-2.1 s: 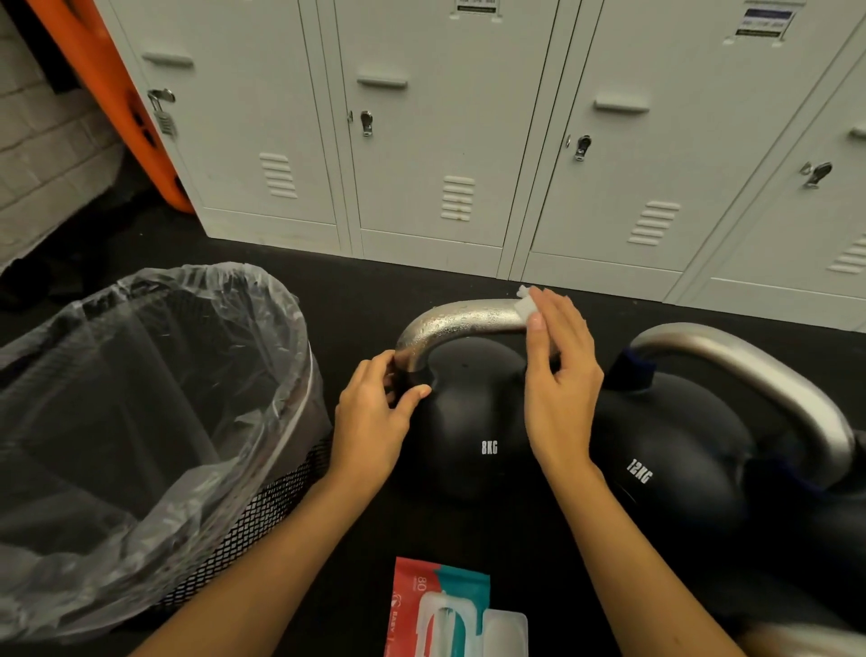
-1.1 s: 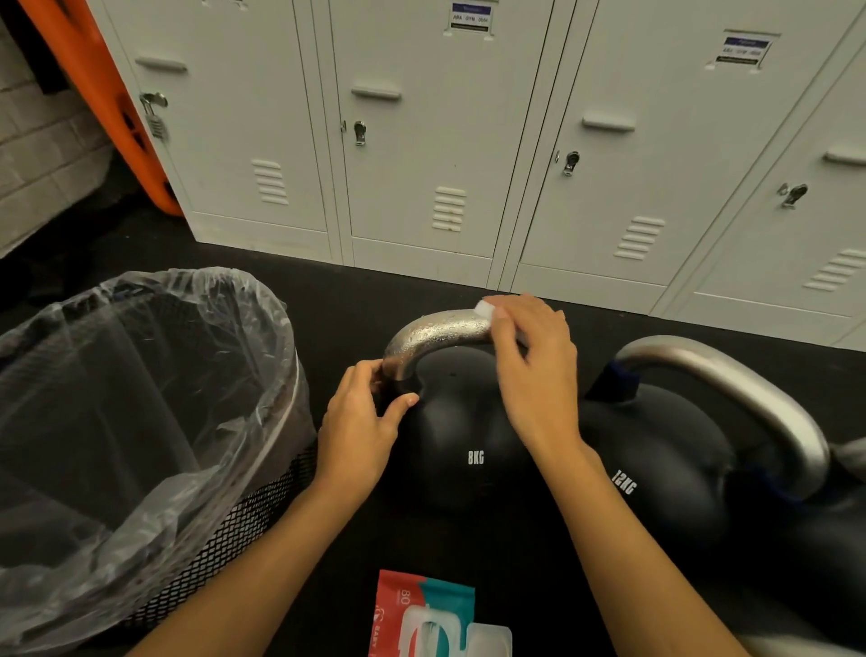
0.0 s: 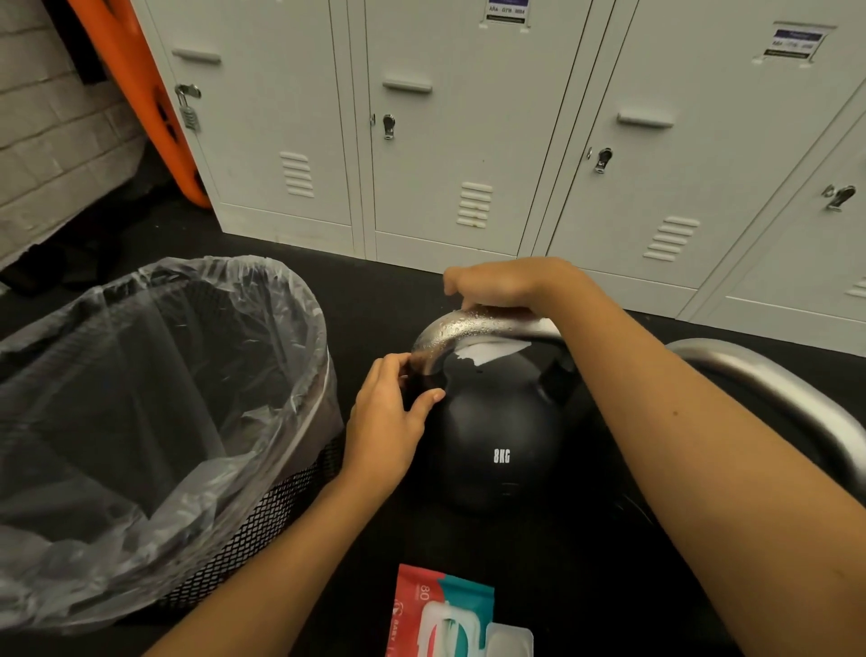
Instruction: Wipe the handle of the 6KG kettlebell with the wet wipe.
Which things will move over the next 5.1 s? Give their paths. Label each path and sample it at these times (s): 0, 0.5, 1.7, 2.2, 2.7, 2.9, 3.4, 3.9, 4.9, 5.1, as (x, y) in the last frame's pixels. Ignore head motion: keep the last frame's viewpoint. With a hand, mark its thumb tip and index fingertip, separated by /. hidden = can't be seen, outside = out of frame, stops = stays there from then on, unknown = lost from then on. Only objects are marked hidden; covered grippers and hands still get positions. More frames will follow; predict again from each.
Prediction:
white wet wipe: (490, 350) (484, 352) (485, 310) (462, 310) (466, 309) (469, 313) (504, 316) (437, 323) (415, 354) (410, 386)
left hand: (440, 390)/(421, 361) (440, 389)/(421, 361) (439, 390)/(421, 360) (446, 368)/(419, 341) (482, 269)/(487, 281) (489, 289)/(495, 307) (511, 281)/(499, 306) (443, 302)/(448, 318) (411, 345)/(446, 349) (412, 363)/(439, 371)
right hand: (448, 283)/(465, 324) (452, 285)/(467, 346) (496, 301)/(478, 302) (473, 295)/(496, 333) (499, 283)/(488, 295) (495, 298)/(496, 292) (541, 283)/(532, 284) (531, 289)/(515, 319) (531, 293)/(509, 310) (530, 293)/(509, 309)

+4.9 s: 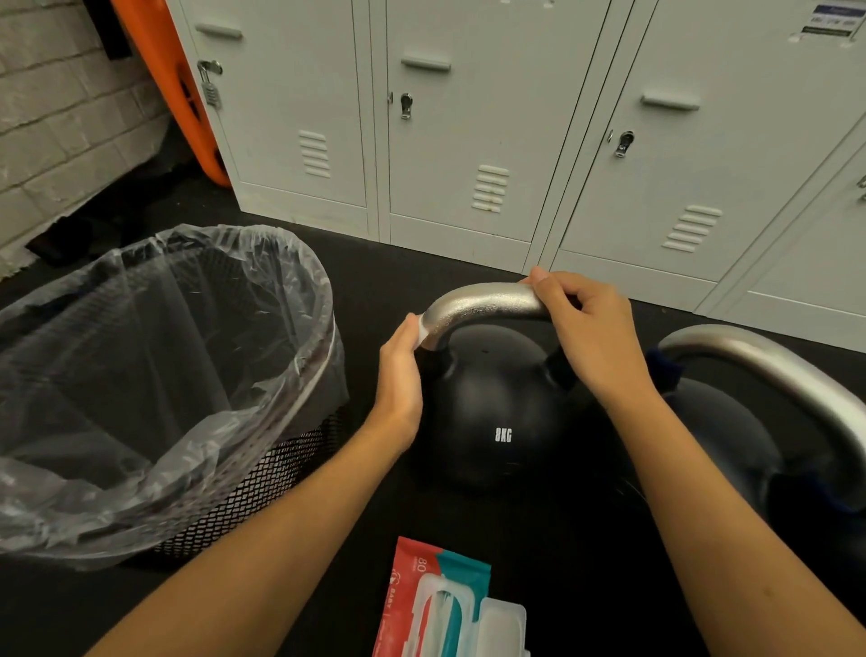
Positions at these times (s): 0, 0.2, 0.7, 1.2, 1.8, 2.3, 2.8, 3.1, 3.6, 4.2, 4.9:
white wet wipe: (421, 331) (415, 362) (426, 347) (465, 296) (424, 335) (552, 303) (455, 309) (421, 351) (523, 304) (433, 312) (559, 285)
left hand: (417, 320)/(453, 327) (417, 339)/(444, 348) (420, 338)/(443, 323) (460, 310)/(456, 271) (439, 345)/(420, 297) (538, 323)/(548, 273) (472, 328)/(453, 269) (447, 352)/(416, 307) (513, 319)/(522, 272) (472, 357)/(419, 291) (444, 365)/(427, 333)
right hand: (540, 271)/(516, 288) (539, 270)/(516, 286) (540, 271)/(514, 286) (540, 272)/(518, 282) (541, 269)/(514, 281) (622, 251)/(542, 274) (610, 255)/(538, 278) (617, 255)/(539, 277) (615, 255)/(571, 259) (443, 306)/(431, 291) (581, 286)/(553, 278)

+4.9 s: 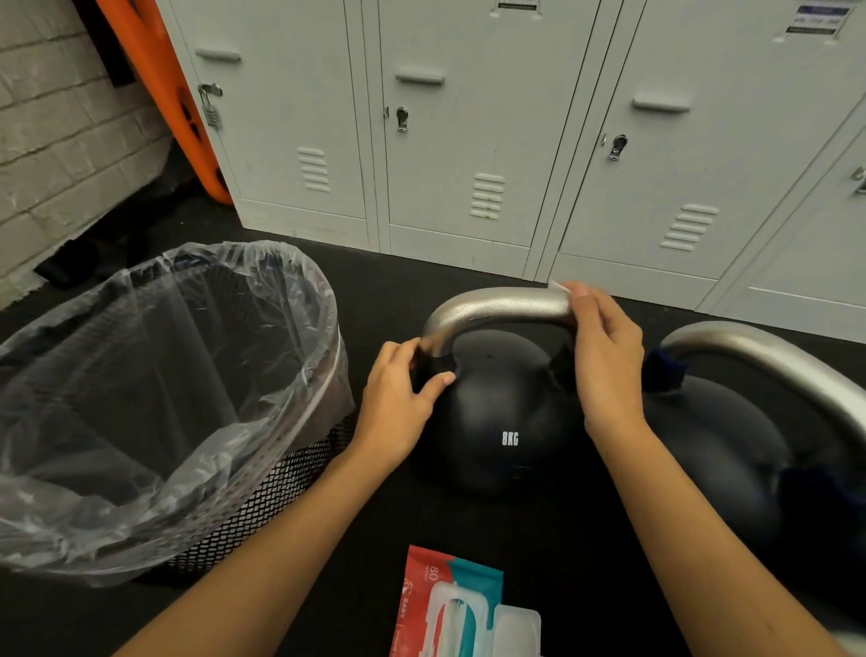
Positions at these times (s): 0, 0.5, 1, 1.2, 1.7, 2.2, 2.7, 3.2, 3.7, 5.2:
white wet wipe: (559, 287) (505, 290) (539, 294) (494, 298) (547, 291) (586, 307) (595, 306) (577, 308) (600, 326) (414, 345)
left hand: (449, 371)/(431, 340) (448, 372)/(430, 341) (449, 372)/(430, 339) (449, 372)/(432, 339) (449, 372)/(432, 338) (449, 373)/(430, 337) (449, 373)/(431, 340) (448, 373)/(430, 340) (448, 373)/(430, 340) (426, 395)/(406, 377)
right hand: (581, 288)/(553, 281) (525, 299)/(519, 269) (553, 294)/(548, 280) (493, 308)/(491, 277) (559, 286)/(546, 279) (584, 296)/(593, 270) (590, 291)/(626, 280) (582, 289)/(588, 283) (605, 302)/(574, 309) (413, 330)/(430, 337)

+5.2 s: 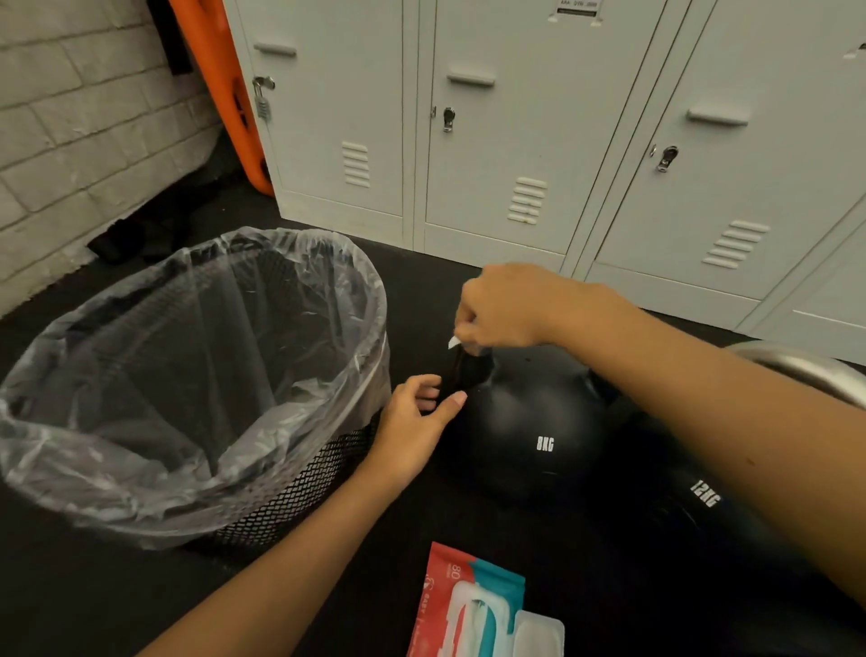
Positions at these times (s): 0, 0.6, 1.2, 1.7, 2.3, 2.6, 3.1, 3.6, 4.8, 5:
white wet wipe: (455, 343) (459, 394) (497, 379) (498, 359) (475, 402) (458, 425) (496, 379) (495, 375) (497, 369) (493, 379)
left hand: (461, 394)/(440, 375) (429, 392)/(436, 373) (435, 394)/(448, 372) (435, 392)/(444, 367) (441, 390)/(449, 367) (424, 371)/(440, 353) (436, 372)/(458, 349) stops
right hand: (456, 328)/(471, 335) (484, 409)/(451, 388) (516, 388)/(491, 395) (508, 351)/(495, 369) (514, 447)/(492, 420) (461, 448)/(424, 426) (517, 401)/(491, 380) (511, 407)/(496, 390) (512, 386)/(500, 373) (509, 400)/(496, 387)

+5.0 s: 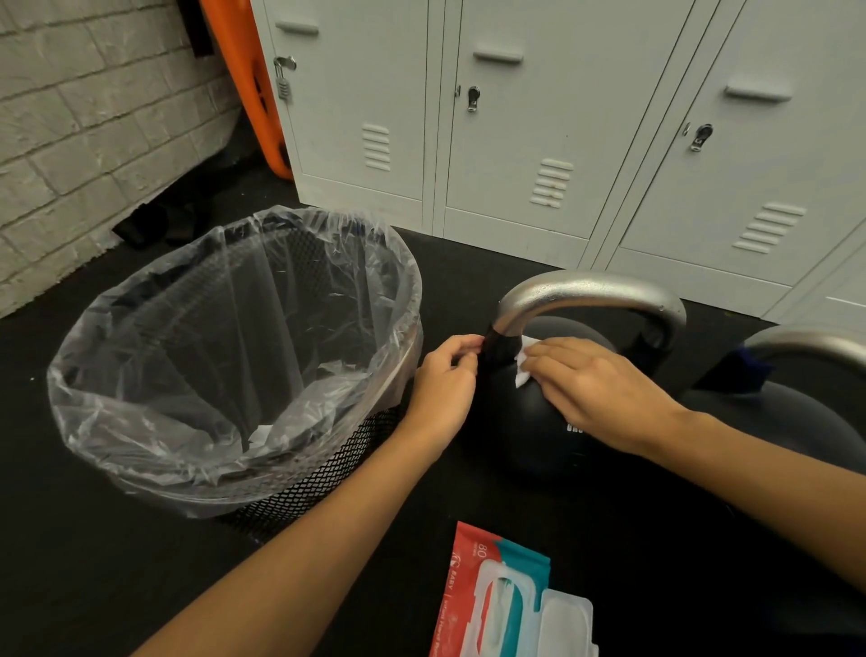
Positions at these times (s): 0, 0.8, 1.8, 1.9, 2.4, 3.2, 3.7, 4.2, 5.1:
white wet wipe: (524, 360) (497, 437) (502, 313) (495, 322) (496, 332) (486, 355) (490, 331) (541, 274) (498, 311)
left hand: (472, 350)/(490, 333) (471, 349)/(491, 335) (502, 403)/(479, 376) (514, 407)/(479, 372) (528, 427)/(478, 376) (510, 418)/(469, 383) (514, 390)/(471, 361) (519, 369)/(484, 323) (502, 366)/(493, 324)
right hand: (540, 381)/(526, 369) (519, 428)/(487, 421) (516, 304)/(503, 306) (498, 311)/(489, 319) (492, 325)/(480, 330) (475, 346)/(471, 333) (489, 321)/(476, 324) (546, 270)/(532, 276) (520, 320)/(508, 314)

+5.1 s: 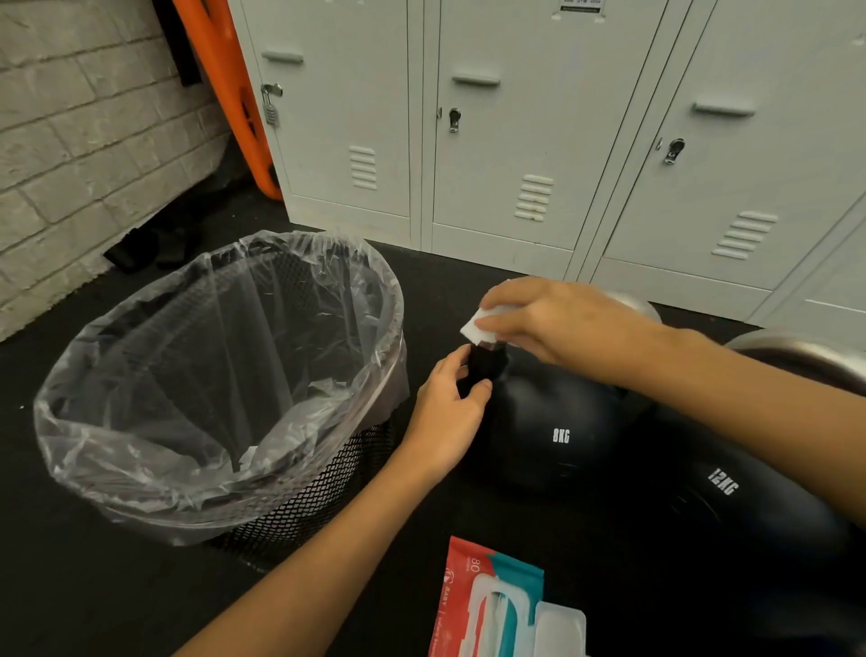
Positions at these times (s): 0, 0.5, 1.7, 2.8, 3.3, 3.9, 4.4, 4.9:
white wet wipe: (480, 326) (588, 289) (576, 327) (470, 342) (563, 288) (521, 303) (609, 337) (628, 297)
right hand: (502, 334)/(490, 329) (587, 275)/(613, 313) (552, 272)/(572, 310) (476, 335)/(469, 343) (584, 306)/(561, 286) (520, 291)/(505, 302) (650, 323)/(623, 326) (632, 312)/(628, 279)

